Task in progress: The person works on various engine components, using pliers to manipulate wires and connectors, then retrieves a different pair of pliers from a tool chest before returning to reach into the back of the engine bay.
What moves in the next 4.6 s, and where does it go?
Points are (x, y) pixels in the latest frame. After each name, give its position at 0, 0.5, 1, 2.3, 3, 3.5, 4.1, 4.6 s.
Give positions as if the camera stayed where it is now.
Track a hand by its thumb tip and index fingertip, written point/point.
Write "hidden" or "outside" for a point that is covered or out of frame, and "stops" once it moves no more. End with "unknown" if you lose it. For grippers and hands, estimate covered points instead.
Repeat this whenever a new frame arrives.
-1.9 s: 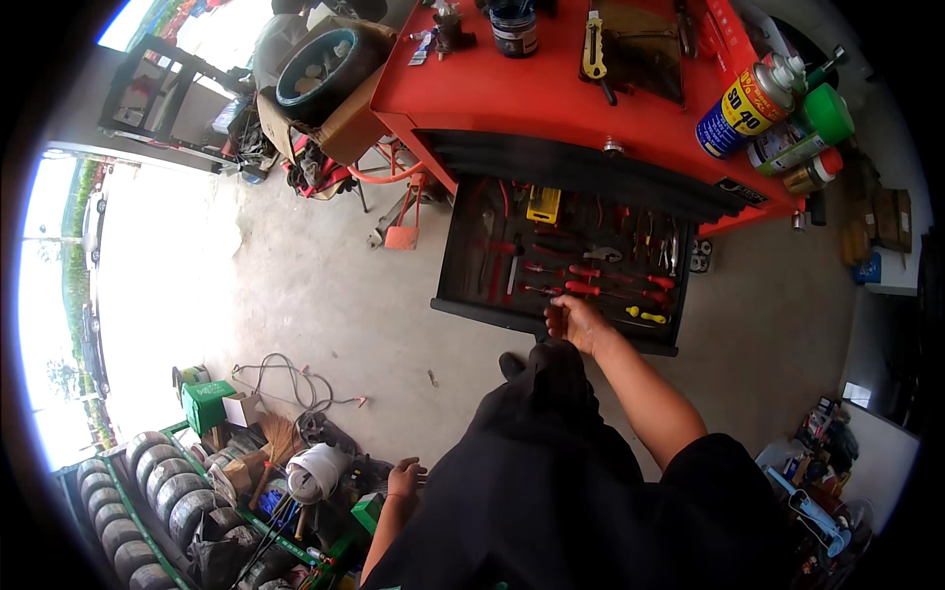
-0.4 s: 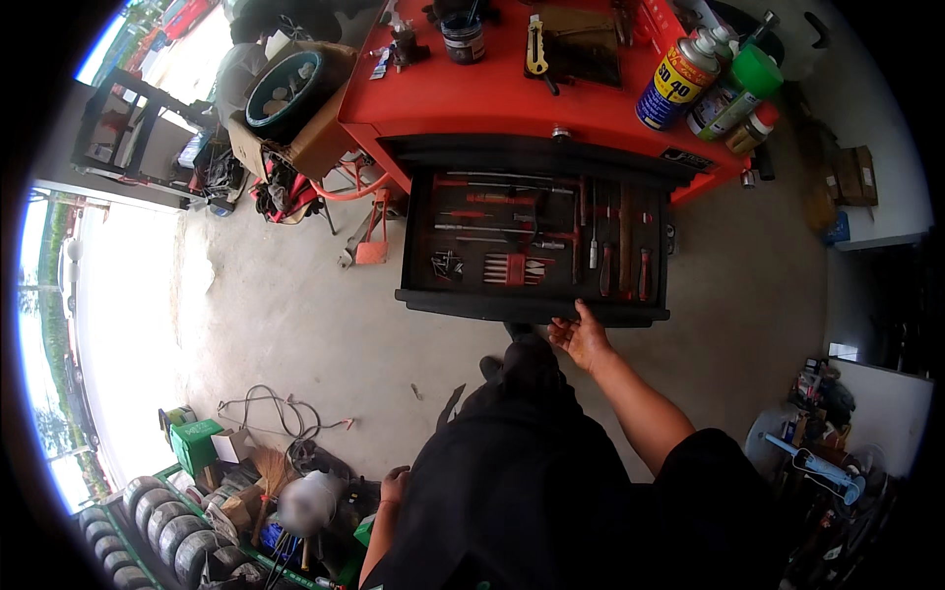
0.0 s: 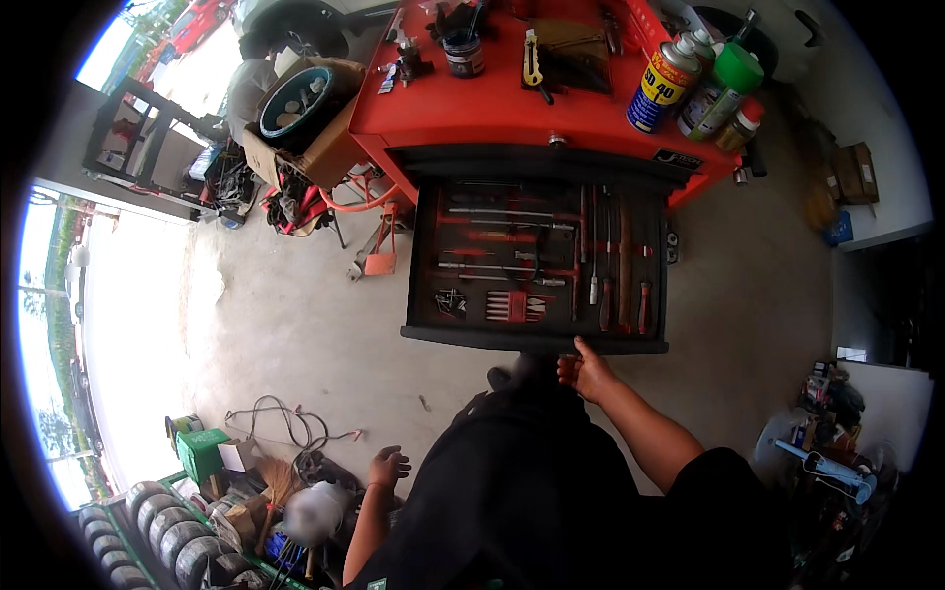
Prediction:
black drawer of extension bars and bits: (536, 263) (544, 222) (544, 182) hidden hidden hidden hidden hidden
left hand: (398, 455)/(401, 448) (414, 484)/(415, 481) (413, 488)/(414, 487) (426, 482)/(427, 483) (433, 511)/(434, 510) (449, 484)/(449, 478) (444, 441)/(451, 438) (298, 430)/(303, 426)
right hand: (578, 337)/(566, 357) (579, 270)/(570, 280) (584, 182)/(582, 183) (578, 345)/(571, 345) (553, 261)/(552, 246) (526, 251)/(519, 231) (439, 252)/(432, 238) (325, 263)/(325, 251)

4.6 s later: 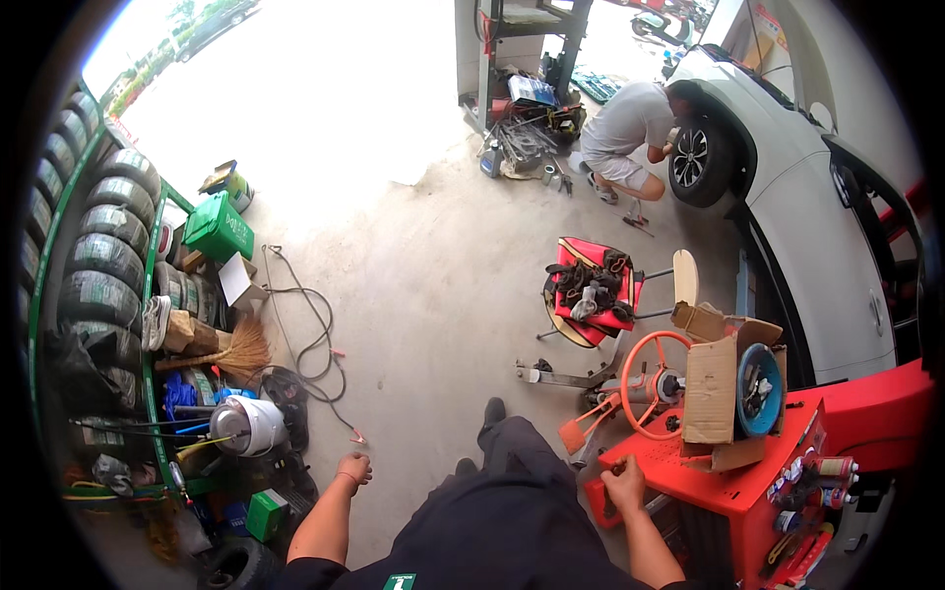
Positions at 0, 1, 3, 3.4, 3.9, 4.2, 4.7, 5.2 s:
slip-joint pliers with dark red handles: hidden (569, 105) (699, 178) (676, 164) (642, 114) (628, 101) (622, 93) (627, 112)
left hand: (368, 461)/(373, 459) (548, 110)/(552, 116) (601, 108)/(598, 114) (535, 120)/(531, 126) (525, 116)/(524, 123) (505, 119)/(503, 126) (508, 129)/(506, 137) (523, 100)/(522, 106)
right hand: (607, 472)/(618, 467) (584, 115)/(582, 127) (691, 174)/(686, 178) (670, 164)/(669, 169) (642, 115)/(645, 120) (629, 101)/(635, 108) (622, 92)/(626, 102) (628, 112)/(631, 120)

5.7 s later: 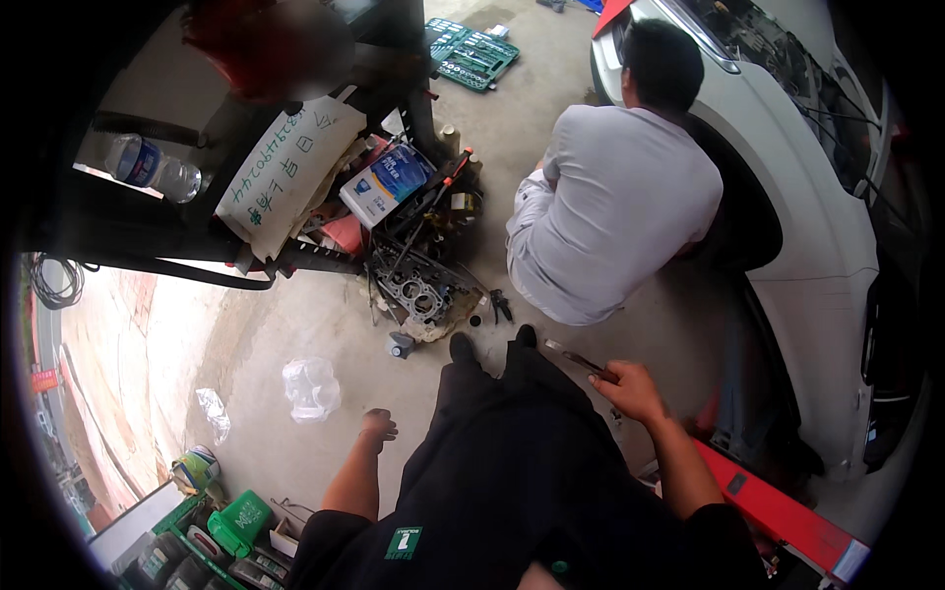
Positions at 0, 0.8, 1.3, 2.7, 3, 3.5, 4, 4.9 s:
slip-joint pliers with dark red handles: (585, 363) hidden hidden outside outside outside outside outside
left hand: (389, 414)/(392, 414) (413, 387)/(413, 389) (487, 288)/(485, 286) (579, 16)/(576, 21) (555, 10)/(551, 12) outside outside outside
right hand: (594, 379)/(611, 383) (622, 421)/(621, 431) (697, 291)/(690, 300) outside outside outside outside outside

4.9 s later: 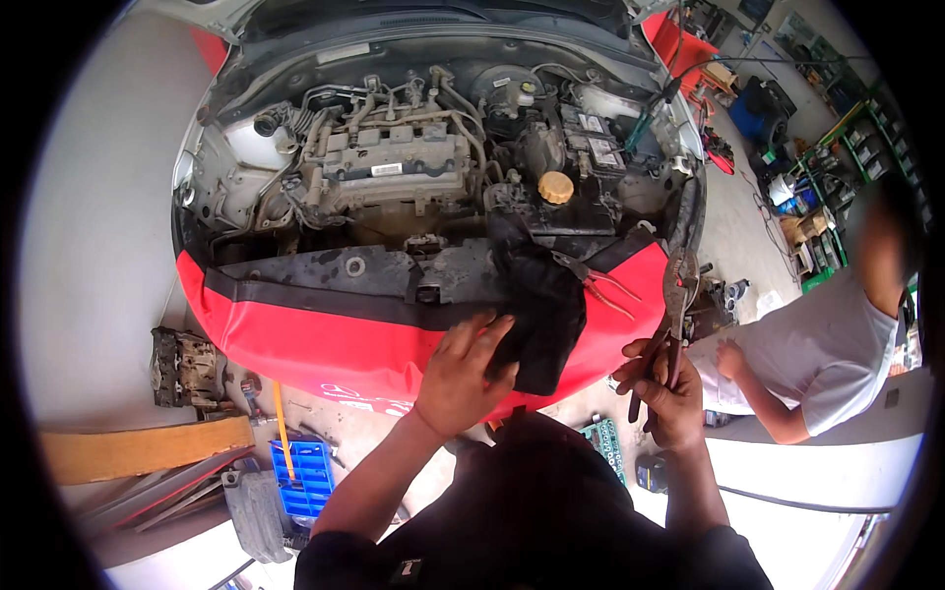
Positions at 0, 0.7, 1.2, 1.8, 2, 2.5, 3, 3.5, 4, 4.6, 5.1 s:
slip-joint pliers with dark red handles: (669, 324) (673, 256) (701, 271) (699, 267) (704, 270) (705, 259) (720, 277) (695, 272) (699, 254) (694, 192) (647, 118)
black rag: (540, 307) (444, 307) (580, 217) (583, 203) (574, 234) (532, 228) (466, 180) (359, 272) (344, 282) stops
pointed pliers with thin red handles: (598, 283) (598, 283) (598, 283) (598, 283) (598, 283) (598, 283) (598, 283) (598, 283) (577, 279) (553, 289) (577, 280)
left hand: (509, 366)/(509, 321) (441, 284)/(444, 243) (597, 227)/(595, 194) (597, 239)/(601, 203) (570, 243)/(574, 217) (543, 227)/(526, 174) (456, 190)/(457, 141) (328, 281)/(309, 233) (627, 315)/(635, 295) (589, 336)/(589, 320) (564, 264)/(559, 233)
right hand: (638, 386)/(663, 380) (672, 301)/(668, 286) (695, 303)/(689, 291) (695, 296)/(691, 287) (699, 290)/(696, 281) (701, 288)/(692, 281) (711, 301)/(707, 297) (686, 315)/(682, 302) (694, 300)/(688, 286) (705, 220)/(699, 209) (675, 151)/(639, 130)

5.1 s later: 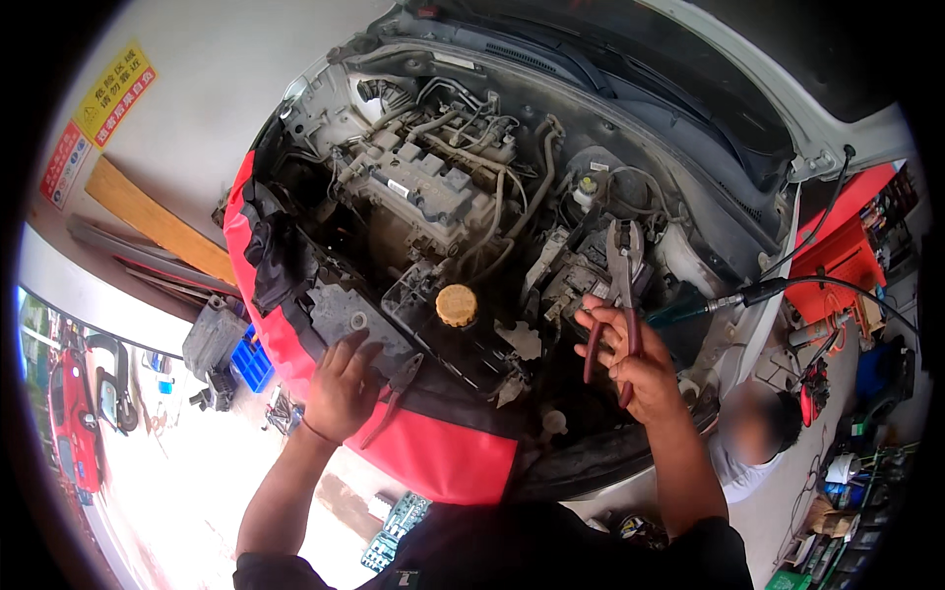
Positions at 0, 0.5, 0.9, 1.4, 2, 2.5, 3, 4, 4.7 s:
slip-joint pliers with dark red handles: (622, 299) (553, 159) (549, 161) (549, 141) (550, 142) (543, 146) (552, 150) (551, 149) (562, 162)
left hand: (364, 373)/(376, 345) (341, 287)/(344, 264) (335, 292)/(339, 269) (337, 302)/(337, 285) stops
right hand: (621, 371)/(598, 309) (552, 166)/(550, 149) (534, 158)/(533, 159) (545, 165)/(544, 165) (539, 160)/(537, 164) (537, 160)/(537, 166) (551, 167)/(551, 168) (547, 171)/(547, 175) (556, 161)/(559, 160)

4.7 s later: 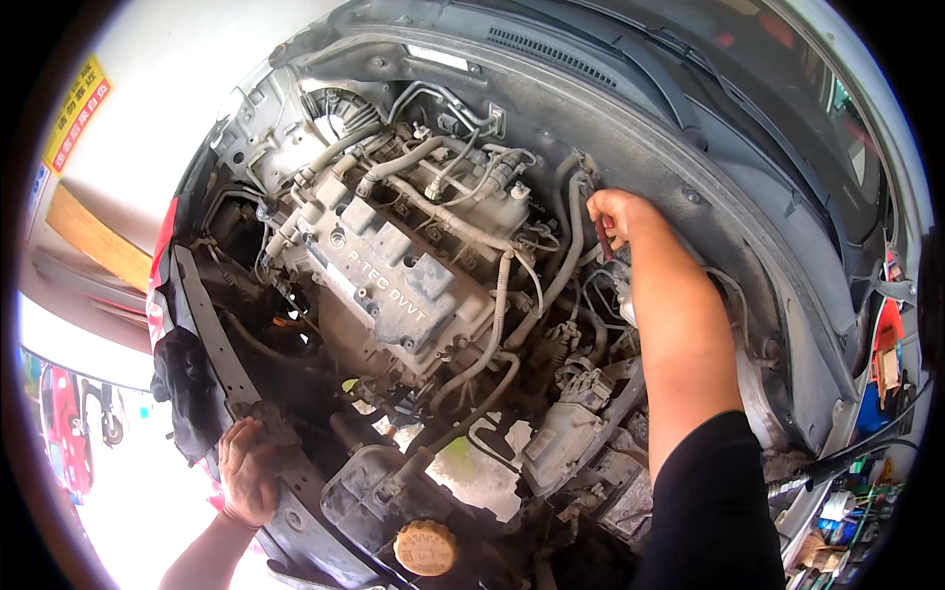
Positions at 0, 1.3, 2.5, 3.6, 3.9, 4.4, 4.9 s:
slip-joint pliers with dark red handles: (600, 221) (572, 201) (582, 201) hidden hidden outside outside
left hand: (269, 471)/(269, 450) (267, 472)/(264, 451) (269, 470)/(268, 448) (270, 431)/(272, 408) (209, 385)/(209, 360) outside outside
right hand: (592, 219)/(595, 216) (556, 231)/(578, 226) (579, 215)/(594, 213) unknown

